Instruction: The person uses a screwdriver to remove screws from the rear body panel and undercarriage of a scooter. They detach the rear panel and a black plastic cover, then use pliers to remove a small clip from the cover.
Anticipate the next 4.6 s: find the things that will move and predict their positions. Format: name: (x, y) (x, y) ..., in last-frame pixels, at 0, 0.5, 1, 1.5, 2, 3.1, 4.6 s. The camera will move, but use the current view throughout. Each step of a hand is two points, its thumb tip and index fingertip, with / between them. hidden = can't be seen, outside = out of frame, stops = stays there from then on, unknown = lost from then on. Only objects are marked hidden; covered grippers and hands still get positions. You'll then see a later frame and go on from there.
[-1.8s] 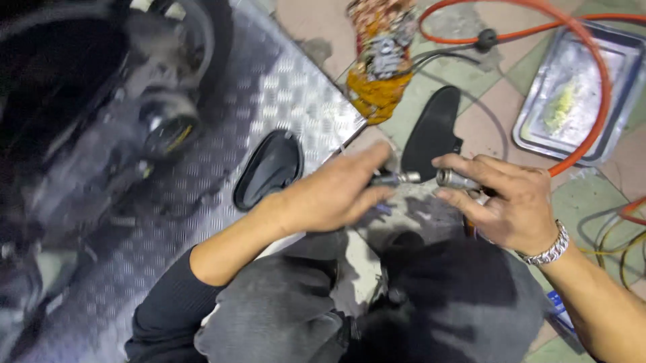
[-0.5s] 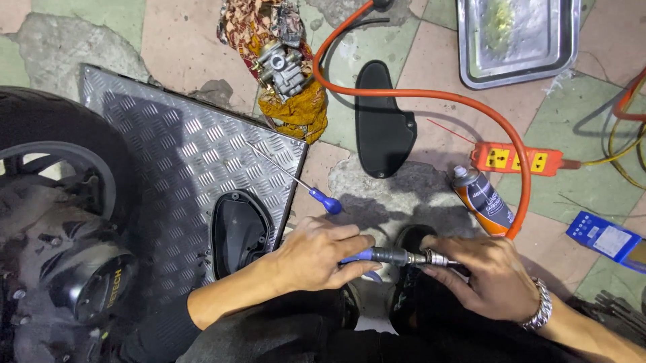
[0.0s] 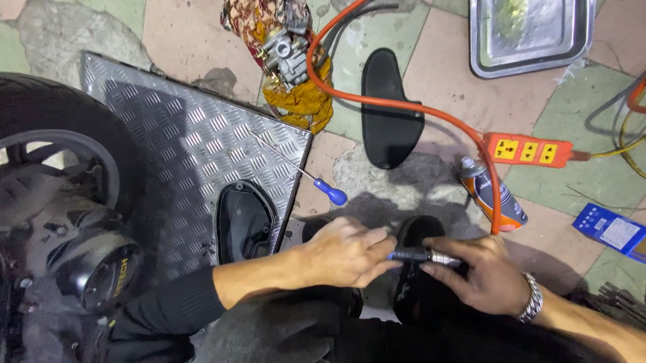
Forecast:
blue air blow gun: (396, 256) (459, 201) (529, 106) (404, 11) outside outside outside
orange air hose: (444, 116) (528, 103) outside outside outside outside outside
black and grey air filter panel: (389, 113) (389, 113) (372, 67) outside outside outside outside
left hand: (394, 272)/(383, 254) (347, 132)/(335, 124) (361, 65)/(345, 15) outside outside outside outside
right hand: (428, 272)/(426, 245) (444, 222)/(448, 200) (521, 138)/(542, 150) (395, 46)/(413, 46) (428, 12)/(451, 25) (417, 10)/(431, 21) (417, 16)/(432, 30)

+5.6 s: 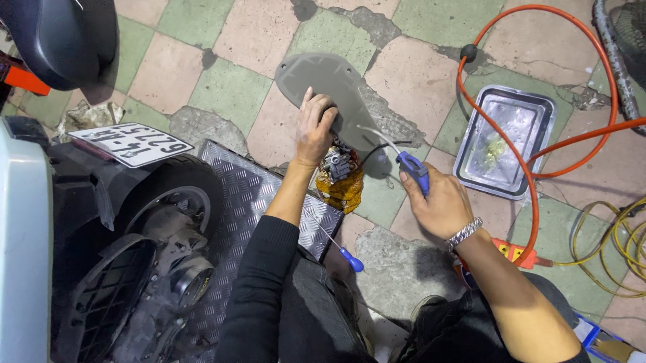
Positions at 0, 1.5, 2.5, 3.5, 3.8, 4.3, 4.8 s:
blue air blow gun: (409, 162) (402, 157) (408, 155) (400, 155) (395, 159) (416, 149) (404, 165)
orange air hose: (518, 153) (520, 158) (518, 160) (520, 155) (521, 158) (522, 159) (525, 166)
black and grey air filter panel: (331, 96) (354, 108) (354, 128) (361, 139) (362, 140) (356, 132) (329, 105)
left hand: (329, 115)/(335, 109) (340, 128)/(353, 99) (346, 127)/(343, 102) (357, 146)/(355, 112) (358, 147)/(355, 112) (348, 137)/(344, 106) (327, 111)/(328, 105)
right hand: (401, 176)/(415, 180) (395, 168)/(411, 175) (399, 165)/(414, 173) (393, 165)/(408, 161) (389, 171)/(404, 172) (410, 159)/(425, 162) (398, 177)/(412, 180)

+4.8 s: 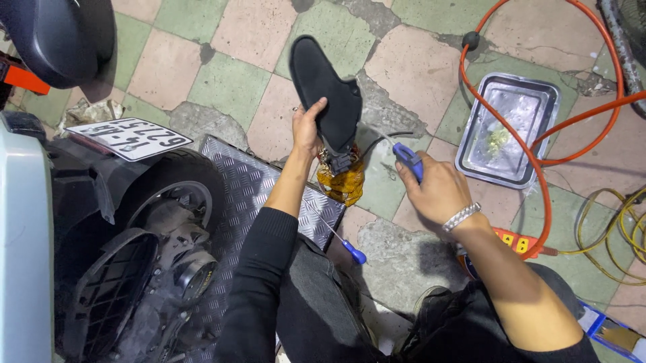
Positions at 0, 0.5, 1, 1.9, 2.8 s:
blue air blow gun: (404, 154) (403, 150) (408, 150) (418, 139) (355, 130)
orange air hose: (528, 151) (527, 151) (529, 149) (522, 149) (532, 120)
black and grey air filter panel: (327, 96) (353, 105) (351, 96) (356, 125) (360, 112)
left hand: (325, 101)/(326, 96) (348, 118)/(340, 97) (330, 112)/(352, 87) (356, 123)/(344, 105) (335, 102)/(339, 123)
right hand: (398, 167)/(413, 169) (396, 159)/(410, 161) (402, 162)/(414, 164) (407, 149)/(419, 147) (386, 169)/(394, 154)

